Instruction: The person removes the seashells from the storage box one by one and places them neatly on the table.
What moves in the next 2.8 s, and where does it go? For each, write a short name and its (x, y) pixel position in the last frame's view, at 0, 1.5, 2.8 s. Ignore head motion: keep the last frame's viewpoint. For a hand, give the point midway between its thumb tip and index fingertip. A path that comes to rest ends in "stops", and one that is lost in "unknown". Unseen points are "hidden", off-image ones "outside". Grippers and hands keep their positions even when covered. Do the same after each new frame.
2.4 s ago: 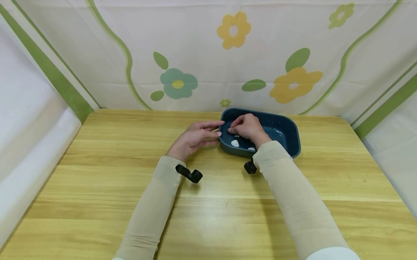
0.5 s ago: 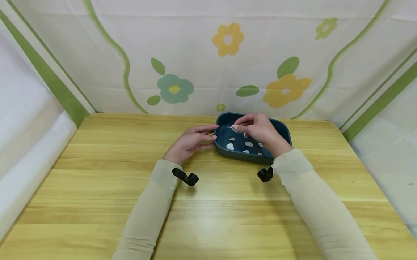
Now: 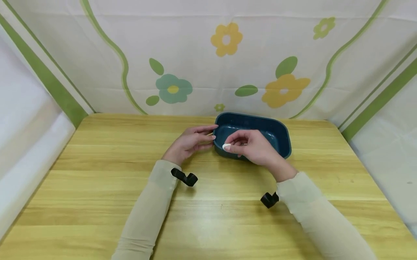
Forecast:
white ribbed seashell: (226, 147) (214, 170) (214, 171)
right hand: (226, 147) (212, 173) (214, 173)

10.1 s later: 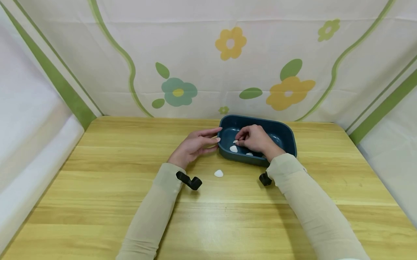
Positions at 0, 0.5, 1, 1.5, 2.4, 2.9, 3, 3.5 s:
small beige seashell: (235, 142) (235, 141) (235, 139) (234, 137) (236, 130) (237, 135) (238, 138) (236, 160)
right hand: (236, 142) (237, 141) (236, 139) (236, 137) (237, 130) (239, 136) (240, 139) (237, 162)

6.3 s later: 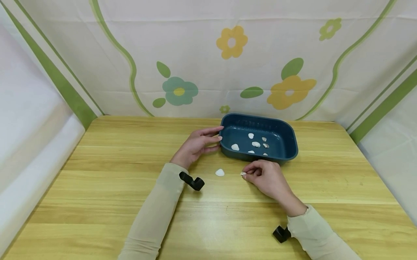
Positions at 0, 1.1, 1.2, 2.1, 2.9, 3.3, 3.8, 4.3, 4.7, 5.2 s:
right hand: (244, 175) (247, 172) (248, 171) (265, 154) (238, 142) (236, 142) (235, 144) stops

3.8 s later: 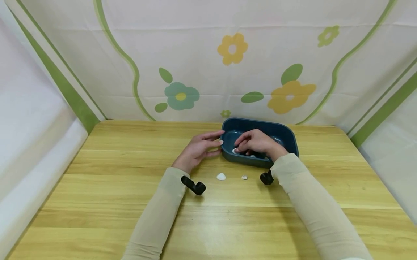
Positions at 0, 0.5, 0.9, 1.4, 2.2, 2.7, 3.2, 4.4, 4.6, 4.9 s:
white rounded seashell: (235, 151) (234, 150) (234, 151) (235, 150) (235, 151) (235, 149) (235, 148) (238, 132) (241, 126) (243, 127)
right hand: (236, 148) (237, 149) (237, 151) (237, 151) (236, 151) (237, 149) (235, 148) (238, 131) (241, 125) (244, 125)

